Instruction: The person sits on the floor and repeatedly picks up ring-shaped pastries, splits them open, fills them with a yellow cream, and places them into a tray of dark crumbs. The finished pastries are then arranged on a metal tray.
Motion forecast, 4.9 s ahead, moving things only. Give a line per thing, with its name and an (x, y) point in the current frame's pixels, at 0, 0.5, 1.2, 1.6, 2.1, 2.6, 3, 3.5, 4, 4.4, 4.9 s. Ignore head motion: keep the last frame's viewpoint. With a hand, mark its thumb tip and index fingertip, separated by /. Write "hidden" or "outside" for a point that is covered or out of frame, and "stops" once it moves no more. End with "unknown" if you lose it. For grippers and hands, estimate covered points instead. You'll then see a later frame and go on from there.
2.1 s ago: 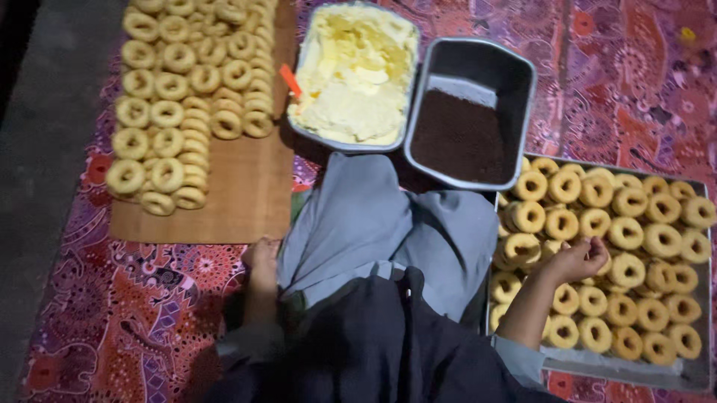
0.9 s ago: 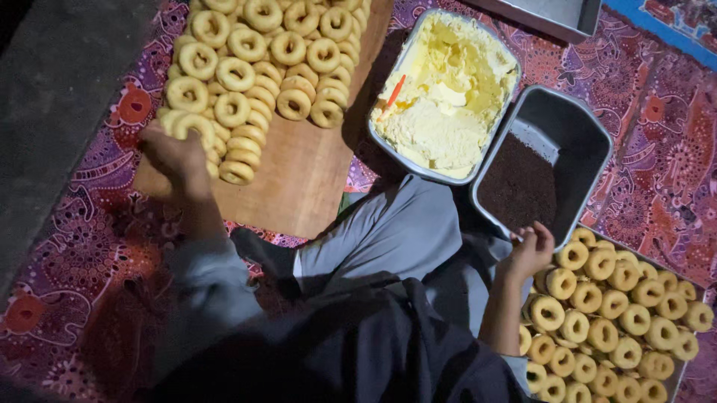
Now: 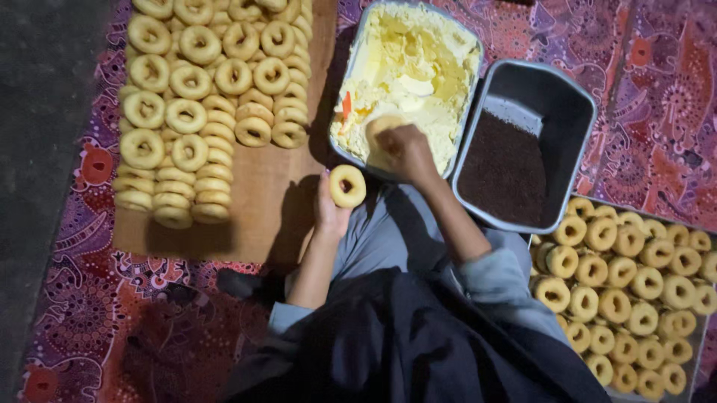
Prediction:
golden ring pastry: (347, 186) (343, 189) (389, 193) (494, 169) (487, 179) (582, 233) (706, 340) hidden hidden hidden hidden
golden ring pastry: (384, 134) (351, 173) (419, 180) (530, 186) (563, 180) (631, 237) outside outside outside stops
rectangular metal tray: (616, 300) (616, 300) (616, 300) (616, 300) (616, 300) (616, 300) (616, 300) (616, 300) (610, 297) (613, 301) (619, 285)
left hand: (321, 174)/(339, 172) (329, 175)/(345, 165) (372, 183)/(387, 172) (491, 181)/(485, 171) (474, 172)/(484, 170) (513, 191)/(510, 177) (417, 236)/(415, 215) stops
right hand: (378, 160)/(375, 145) (369, 181)/(365, 168) (426, 202)/(424, 187) (524, 195)/(522, 187) (535, 201)/(543, 187) (613, 245)/(597, 232) outside (705, 331)/(694, 329) (565, 390)/(558, 387) (568, 391)/(566, 387) (578, 368)/(580, 365)

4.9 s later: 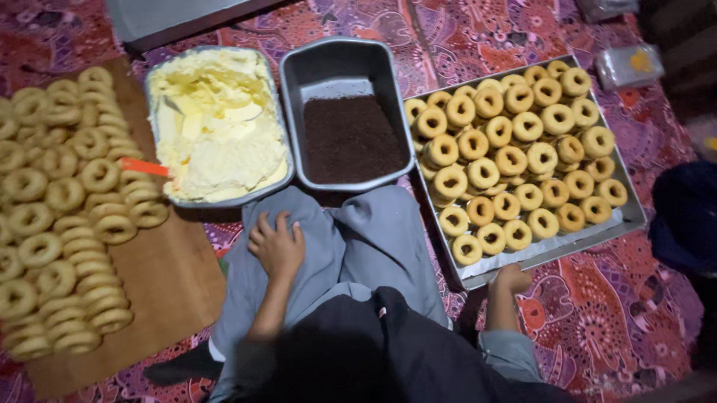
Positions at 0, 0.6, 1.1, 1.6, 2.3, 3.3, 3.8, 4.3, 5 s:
golden ring pastry: hidden hidden (99, 219) (219, 259) (211, 216) (235, 213) (300, 180) (340, 143) (424, 174)
golden ring pastry: hidden hidden hidden (192, 249) (172, 174) (198, 199) (343, 135) (370, 135) (432, 162)
rectangular metal tray: (519, 170) (519, 158) (515, 153) stops
left hand: (297, 225)/(285, 213) (170, 227)/(124, 239) (135, 208)/(117, 209) (196, 244)/(206, 237) (186, 216)/(203, 202) (219, 210)/(230, 192) (284, 183)/(297, 173) (338, 145)/(341, 147) (337, 153)/(339, 149)
right hand: (520, 259)/(523, 256) (512, 244)/(530, 248) (407, 191)/(415, 178) (211, 262)/(189, 250) (208, 191)/(197, 178) (237, 204)/(225, 190) (350, 156)/(348, 147) (386, 144)/(382, 131) (435, 172)/(433, 169)

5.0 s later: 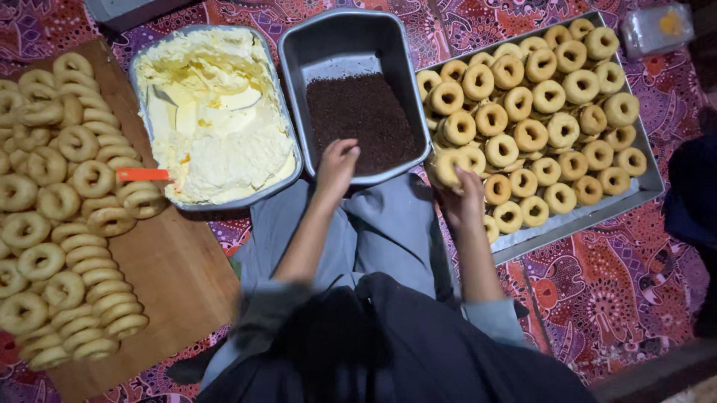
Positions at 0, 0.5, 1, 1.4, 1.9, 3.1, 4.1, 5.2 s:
golden ring pastry: (458, 163) (484, 194) (474, 200) stops
golden ring pastry: hidden hidden (114, 309) (241, 275) (238, 243) (228, 218) (227, 234) (358, 149)
golden ring pastry: hidden hidden hidden (240, 263) (221, 194) (212, 178) (215, 223) (383, 137)
left hand: (353, 151)/(354, 145) (222, 269)/(219, 262) (128, 292)/(107, 312) (218, 267)/(222, 261) (212, 243)/(226, 236) (208, 232)/(218, 211) (211, 248)/(219, 224) (347, 147)/(356, 146)
right hand: (458, 170)/(455, 166) (488, 187)/(509, 192) (409, 169)/(426, 156) (252, 254)/(245, 234) (231, 211)/(226, 194) (230, 207)/(218, 196) (248, 230)/(229, 222) (391, 147)/(388, 133)

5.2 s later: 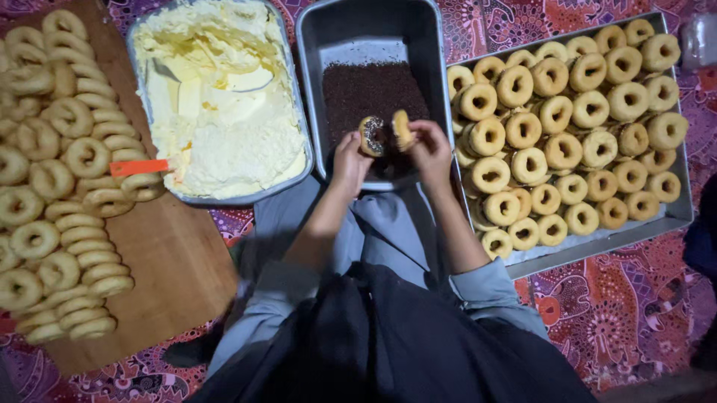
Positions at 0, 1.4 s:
golden ring pastry: (402, 130) (508, 227)
left hand: (360, 134)/(369, 133) (152, 225)/(134, 237)
right hand: (410, 142)/(408, 126) (521, 223)/(527, 230)

